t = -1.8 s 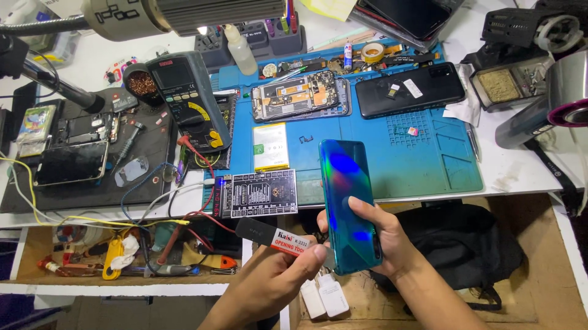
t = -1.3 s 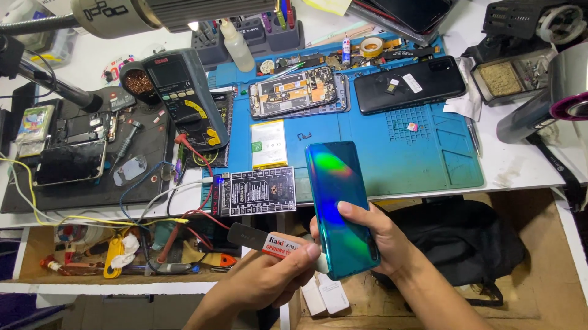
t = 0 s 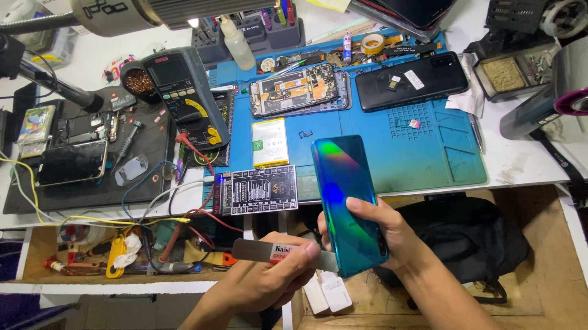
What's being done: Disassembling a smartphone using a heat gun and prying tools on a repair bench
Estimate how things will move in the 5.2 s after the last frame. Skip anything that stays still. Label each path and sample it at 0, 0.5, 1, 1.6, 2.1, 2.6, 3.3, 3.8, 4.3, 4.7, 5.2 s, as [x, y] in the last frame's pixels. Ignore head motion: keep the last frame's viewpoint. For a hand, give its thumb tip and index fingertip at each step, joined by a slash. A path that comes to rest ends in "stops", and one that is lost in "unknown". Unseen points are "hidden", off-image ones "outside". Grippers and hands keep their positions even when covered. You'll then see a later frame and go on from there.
iridescent teal smartphone: [350, 205] [349, 199] [346, 199] [352, 193] [349, 200] [349, 204] [352, 204] [347, 205] [346, 209] [351, 198] [349, 196]
flat metal Kaisi opening tool: [285, 254] [275, 249] [272, 246] [277, 249] [282, 273] [287, 284] [281, 266] [274, 260] [283, 249] [269, 238] [289, 239]
left hand: [318, 244]/[298, 281] [308, 233]/[293, 268] [309, 235]/[292, 272] [309, 230]/[301, 263] [317, 251]/[313, 284] [320, 259]/[310, 287] [318, 249]/[303, 285] [310, 244]/[297, 282] [320, 239]/[305, 273] [302, 231]/[304, 271] [309, 276]/[286, 216]
right hand: [347, 202]/[323, 207] [346, 195]/[323, 201] [343, 193]/[319, 204] [350, 186]/[324, 197] [350, 193]/[324, 197] [350, 195]/[325, 207] [353, 202]/[323, 200] [346, 205]/[322, 202] [343, 207]/[319, 211] [349, 198]/[326, 195] [344, 193]/[321, 192]

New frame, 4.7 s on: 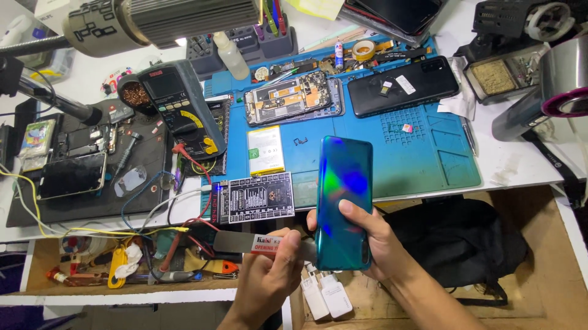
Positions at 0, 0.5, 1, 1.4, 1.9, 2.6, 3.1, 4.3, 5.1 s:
iridescent teal smartphone: [345, 203] [343, 201] [342, 202] [338, 205] [339, 206] [335, 206] [337, 204] [332, 209] [339, 201]
flat metal Kaisi opening tool: [266, 245] [285, 245] [306, 252] [308, 255] [310, 255] [308, 254] [307, 252] [306, 256] [303, 248]
left hand: [298, 237]/[301, 277] [304, 283]/[281, 223] [315, 262]/[281, 259] [316, 266]/[286, 259] [317, 266]/[290, 255] [315, 266]/[287, 256] [316, 264]/[284, 258] [310, 267]/[283, 259] [313, 262]/[287, 256]
right hand: [342, 203]/[321, 200] [338, 198]/[316, 198] [335, 203]/[315, 206] [332, 206]/[312, 215] [331, 209]/[312, 220] [328, 212]/[308, 224] [328, 210]/[306, 204] [323, 217]/[306, 228] [331, 207]/[307, 195]

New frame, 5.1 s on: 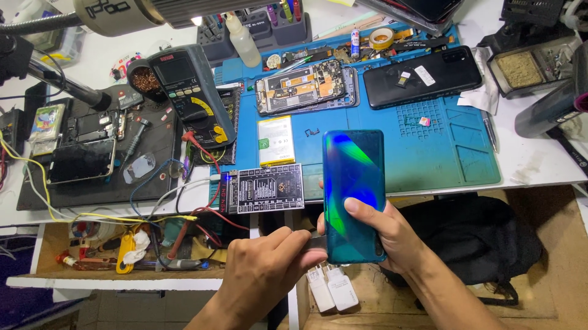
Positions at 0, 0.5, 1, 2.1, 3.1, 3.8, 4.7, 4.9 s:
iridescent teal smartphone: [355, 196] [345, 208] [356, 194] [350, 200] [349, 203] [345, 205] [344, 210] [348, 205]
left hand: [326, 257]/[299, 250] [326, 262]/[298, 251] [326, 249]/[303, 245] [323, 252]/[299, 248] [322, 255]/[296, 247] [316, 252]/[290, 247] [322, 256]/[303, 246] [323, 251]/[307, 239]
right hand: [347, 202]/[321, 189] [338, 216]/[321, 223] [348, 199]/[321, 188] [342, 207]/[322, 219] [339, 214]/[319, 209] [338, 215]/[317, 201] [339, 216]/[312, 207] [344, 211]/[316, 198]

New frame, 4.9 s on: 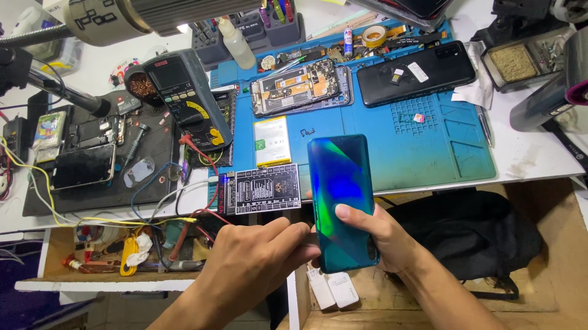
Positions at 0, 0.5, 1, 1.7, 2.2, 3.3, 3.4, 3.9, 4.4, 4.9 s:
iridescent teal smartphone: [343, 204] [345, 203] [350, 205] [348, 202] [354, 196] [337, 209] [337, 210] [339, 210] [336, 214] [330, 217]
flat metal Kaisi opening tool: [311, 239] [309, 239] [313, 243] [310, 239] [315, 229] [302, 241] [302, 241] [301, 244] [302, 251] [299, 250]
left hand: [317, 249]/[302, 238] [313, 249]/[304, 234] [309, 247]/[288, 241] [311, 243]/[298, 234] [318, 237]/[305, 234] [298, 251]/[298, 234] [298, 253]/[299, 230] [297, 255]/[281, 247] [302, 263]/[289, 246] [305, 260]/[299, 237]
right hand: [338, 209]/[312, 197] [339, 212]/[313, 194] [381, 182]/[306, 203] [385, 176]/[307, 201] [391, 174]/[311, 190] [357, 176]/[298, 197] [357, 177]/[298, 197] [361, 177]/[300, 199] [330, 217]/[310, 210] [324, 222]/[305, 227]

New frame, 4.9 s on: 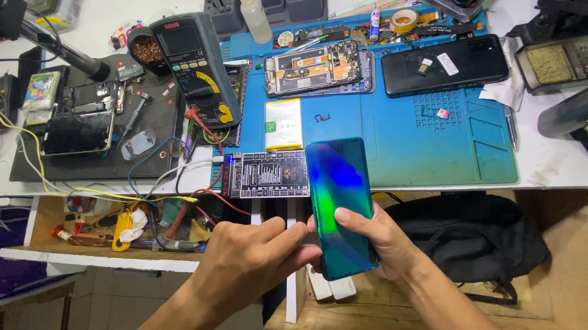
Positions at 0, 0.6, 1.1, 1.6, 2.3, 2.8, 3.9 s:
iridescent teal smartphone: [342, 208] [350, 209] [354, 200] [356, 200] [354, 201] [342, 207] [353, 212]
flat metal Kaisi opening tool: [311, 239] [318, 243] [316, 231] [314, 230] [312, 229] [304, 234] [329, 236]
left hand: [316, 251]/[310, 226] [318, 256]/[320, 223] [320, 244]/[321, 215] [317, 244]/[309, 219] [315, 243]/[311, 218] [308, 244]/[284, 236] [340, 250]/[299, 250]
right hand: [337, 213]/[314, 216] [348, 209]/[320, 217] [348, 211]/[317, 214] [347, 213]/[314, 216] [346, 215]/[329, 181] [336, 224]/[310, 218] [355, 208]/[326, 188]

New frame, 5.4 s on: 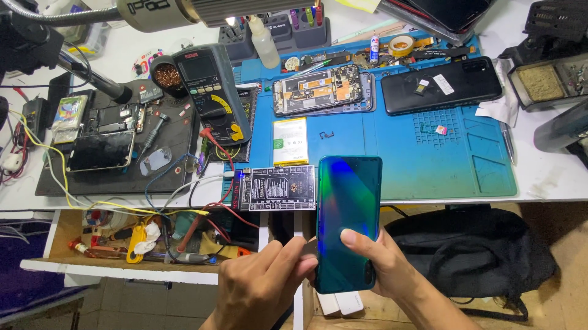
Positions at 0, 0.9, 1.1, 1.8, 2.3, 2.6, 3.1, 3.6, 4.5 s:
left hand: [312, 262]/[303, 244] [316, 252]/[307, 237] [313, 254]/[305, 243] [308, 257]/[304, 237] [295, 251]/[290, 257] [313, 246]/[299, 272] [306, 252]/[308, 276] [304, 253]/[292, 276] [303, 252]/[305, 274]
right hand: [344, 234]/[318, 231] [347, 228]/[330, 194] [344, 235]/[327, 213] [342, 237]/[328, 215] [336, 234]/[317, 223] [345, 229]/[325, 225] [340, 230]/[324, 222] [339, 236]/[321, 232] [339, 232]/[321, 222]

